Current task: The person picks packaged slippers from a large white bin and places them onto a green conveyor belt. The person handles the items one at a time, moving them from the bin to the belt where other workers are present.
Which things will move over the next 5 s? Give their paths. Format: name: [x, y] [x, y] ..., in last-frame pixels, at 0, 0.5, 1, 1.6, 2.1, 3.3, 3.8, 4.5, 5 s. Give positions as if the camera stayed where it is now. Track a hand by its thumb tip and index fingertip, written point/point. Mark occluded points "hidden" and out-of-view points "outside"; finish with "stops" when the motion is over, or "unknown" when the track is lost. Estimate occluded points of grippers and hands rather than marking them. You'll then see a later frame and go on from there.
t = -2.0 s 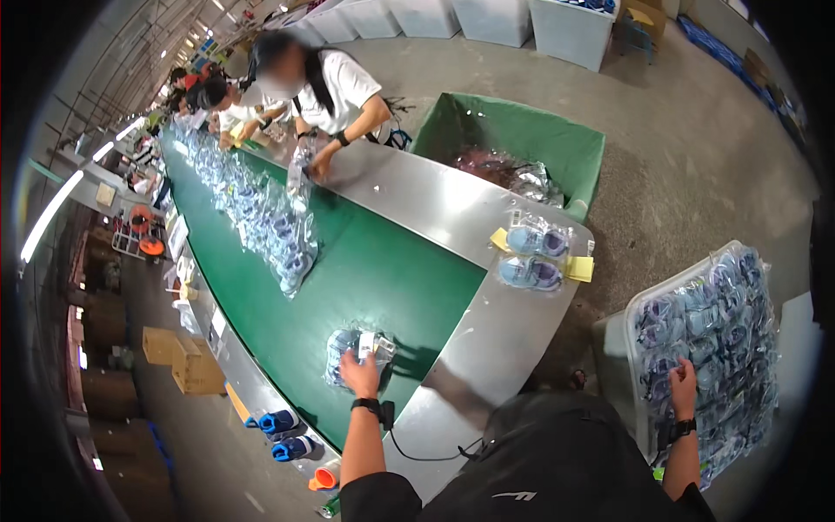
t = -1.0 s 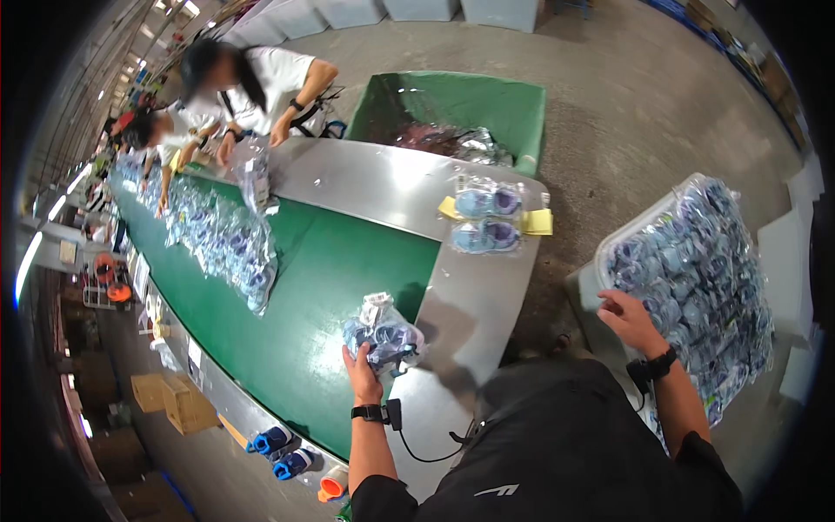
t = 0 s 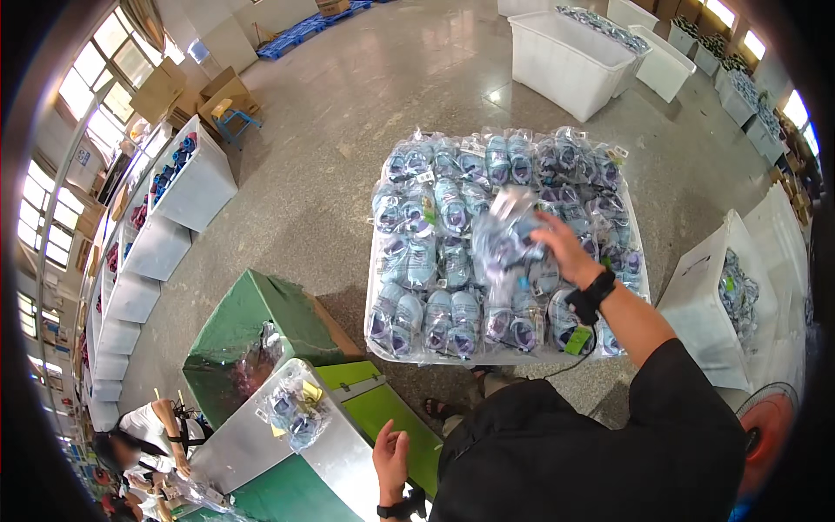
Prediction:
bagged pair of blue shoes: outside outside outside outside outside outside [302, 516] stops
left hand: [404, 436]/[392, 422] [374, 493]/[361, 487] outside outside [394, 516]/[404, 514] outside [400, 518]/[392, 513] [413, 506]/[420, 504] [407, 510]/[411, 507]
right hand: [536, 231]/[529, 218] [526, 235]/[523, 227] [453, 298]/[447, 290] [455, 394]/[447, 380] [367, 428]/[362, 419] [283, 495]/[279, 491] [377, 452]/[373, 451] [398, 510]/[396, 507] [404, 512]/[400, 508]

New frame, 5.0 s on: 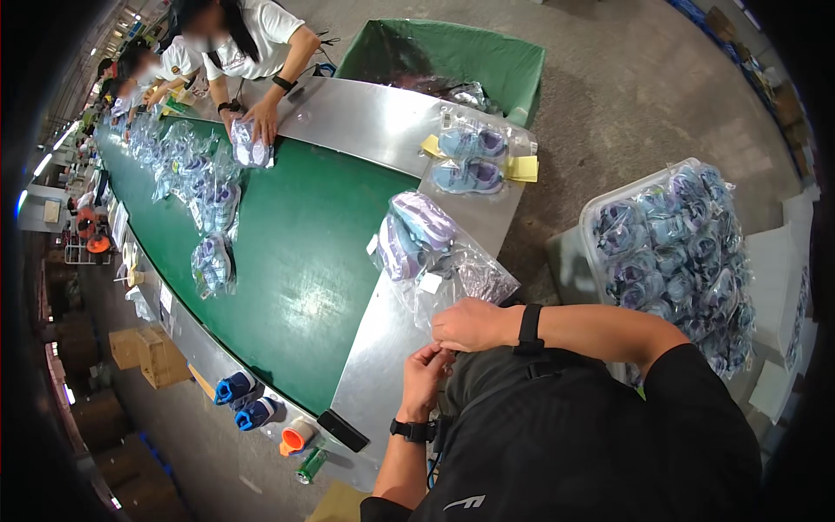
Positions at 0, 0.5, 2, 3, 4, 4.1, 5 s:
bagged pair of blue shoes: [420, 245] [418, 250] [406, 257] [647, 265] [723, 331] [724, 333] hidden
left hand: [446, 347]/[452, 348] [410, 349]/[416, 356] [376, 286]/[379, 296] [448, 268]/[448, 269] [426, 302]/[420, 295] [427, 306]/[421, 298] [309, 284]/[304, 285]
right hand: [448, 347]/[448, 340] [603, 170]/[601, 179] [429, 234]/[440, 242] [644, 274]/[650, 268] [695, 324]/[699, 330] [698, 326]/[703, 330] [640, 324]/[643, 317]

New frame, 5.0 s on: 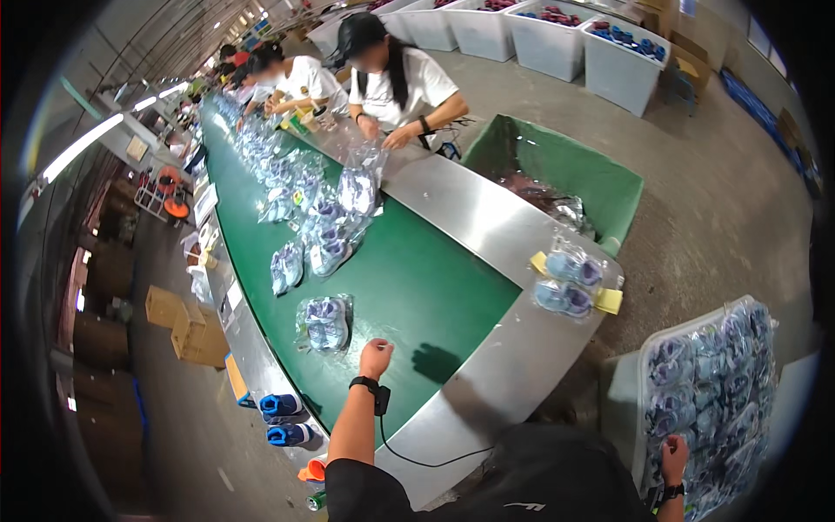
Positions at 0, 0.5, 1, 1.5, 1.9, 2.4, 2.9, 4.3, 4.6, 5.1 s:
bagged pair of blue shoes: [325, 322] [328, 324] [338, 319] [428, 382] [558, 451] [697, 491] outside hidden [729, 497] hidden
left hand: [390, 345]/[384, 343] [341, 344]/[343, 351] [374, 332]/[367, 327] [590, 353]/[593, 320] [565, 368]/[567, 336] [642, 443]/[655, 417] [685, 437]/[680, 437] [607, 434]/[596, 425] [589, 445]/[579, 435] [559, 421]/[553, 415]
right hand: [665, 447]/[669, 441] [641, 450]/[646, 441] [629, 445]/[634, 442] [613, 459]/[617, 455] [655, 449]/[658, 440] [650, 510]/[697, 493] [664, 517]/[695, 503] [712, 497]/[721, 500] [705, 497]/[713, 498] [722, 476]/[737, 470]

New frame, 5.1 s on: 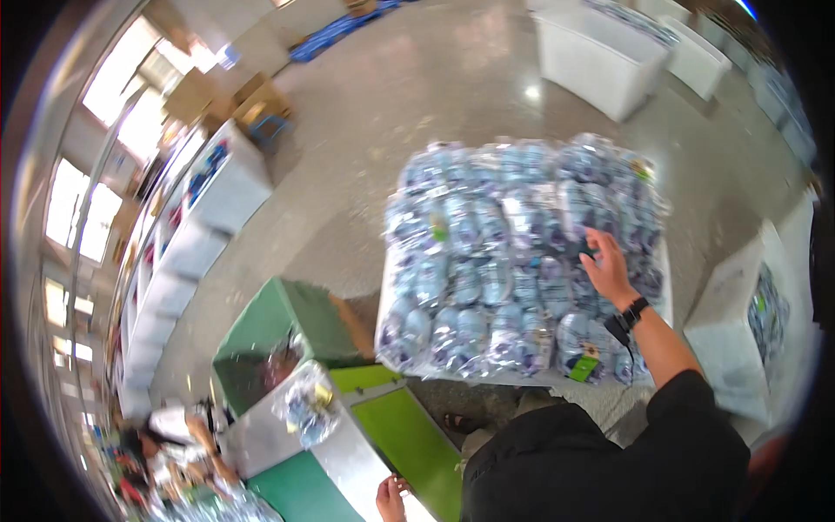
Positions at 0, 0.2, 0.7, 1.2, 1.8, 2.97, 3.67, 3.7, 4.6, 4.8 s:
bagged pair of blue shoes: hidden outside outside outside outside outside [323, 504] [323, 500] [632, 300] [644, 276]
left hand: [391, 480]/[396, 475] [375, 488]/[378, 483] [344, 520]/[346, 520] outside outside outside outside/[342, 515] [337, 521]/[340, 509] [390, 436]/[400, 433] [388, 451]/[396, 446]
right hand: [587, 258]/[589, 231] [540, 285]/[535, 261] [450, 348]/[437, 336] [452, 375]/[447, 361] [399, 396]/[392, 384] [430, 408]/[425, 396] [364, 461]/[341, 448] [359, 467]/[332, 453] [624, 329]/[643, 304] [626, 310]/[642, 288]

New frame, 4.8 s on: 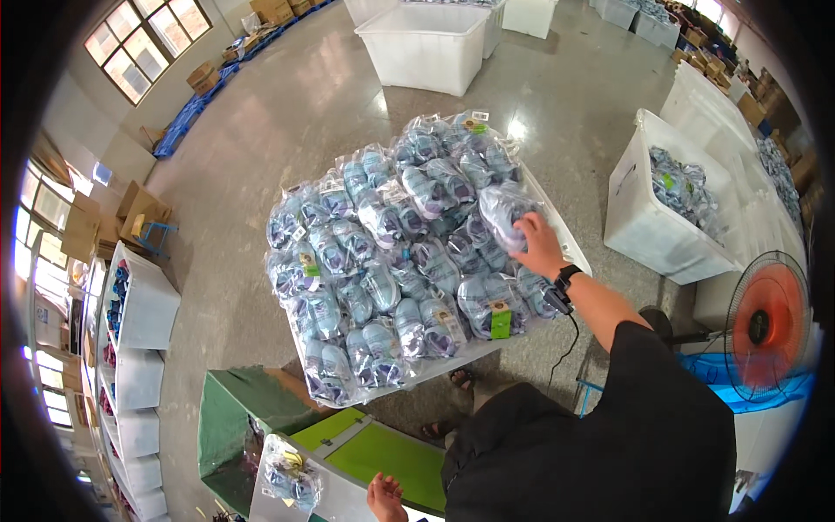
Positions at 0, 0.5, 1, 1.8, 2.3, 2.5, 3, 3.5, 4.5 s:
bagged pair of blue shoes: outside outside outside outside outside [359, 500] [411, 315] [447, 252] [447, 252]
left hand: [373, 481]/[379, 474] [394, 513]/[396, 508] outside outside outside [369, 504]/[346, 509] [382, 489]/[371, 485] [387, 511]/[379, 507] outside
right hand: [515, 254]/[519, 227] [513, 258]/[516, 235] [447, 265]/[432, 248] [349, 434]/[324, 427] outside [367, 519]/[330, 511] [435, 338]/[419, 307] [467, 351]/[452, 330] [420, 381]/[401, 373]

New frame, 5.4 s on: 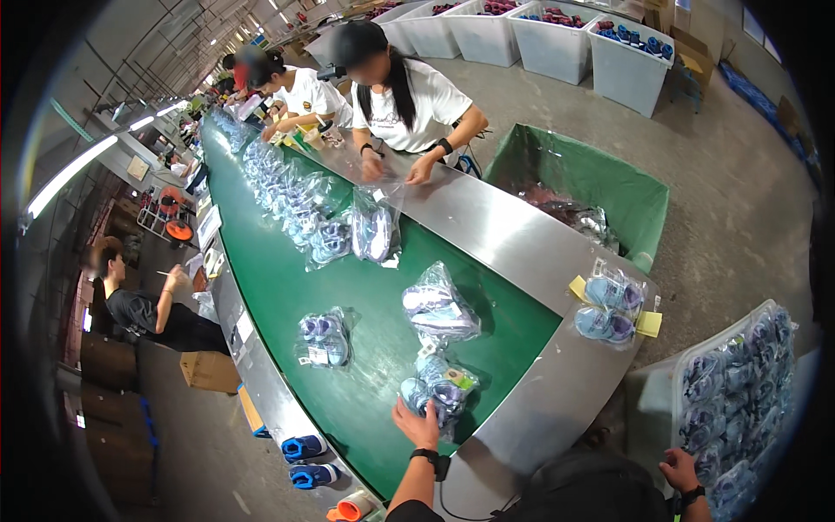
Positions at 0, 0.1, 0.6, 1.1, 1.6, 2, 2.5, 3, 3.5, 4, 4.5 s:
bagged pair of blue shoes: [437, 388] [439, 388] [468, 361] [655, 421] [723, 439] [737, 452] hidden hidden hidden [737, 453] [737, 453]
bagged pair of blue shoes: [440, 305] [440, 305] [440, 305] [440, 305] [440, 305] [440, 305] [440, 305] [469, 326] [486, 335] [606, 413] [699, 395]
left hand: [429, 402]/[401, 398] [434, 400]/[405, 406] [449, 374]/[445, 365] [639, 431]/[642, 385] [669, 441]/[672, 417] [611, 420]/[607, 402] [505, 383]/[491, 369] [458, 336]/[433, 312] [480, 336]/[465, 314] [592, 423]/[581, 385] [611, 435]/[616, 407]
right hand: [662, 468]/[668, 456] [660, 467]/[666, 456] [660, 462]/[667, 449] [669, 435]/[664, 410] [725, 454]/[734, 435] [727, 471]/[738, 470] [709, 468]/[725, 455] [690, 474]/[705, 456] [682, 463]/[691, 450] [647, 409]/[627, 409] [715, 397]/[712, 382]

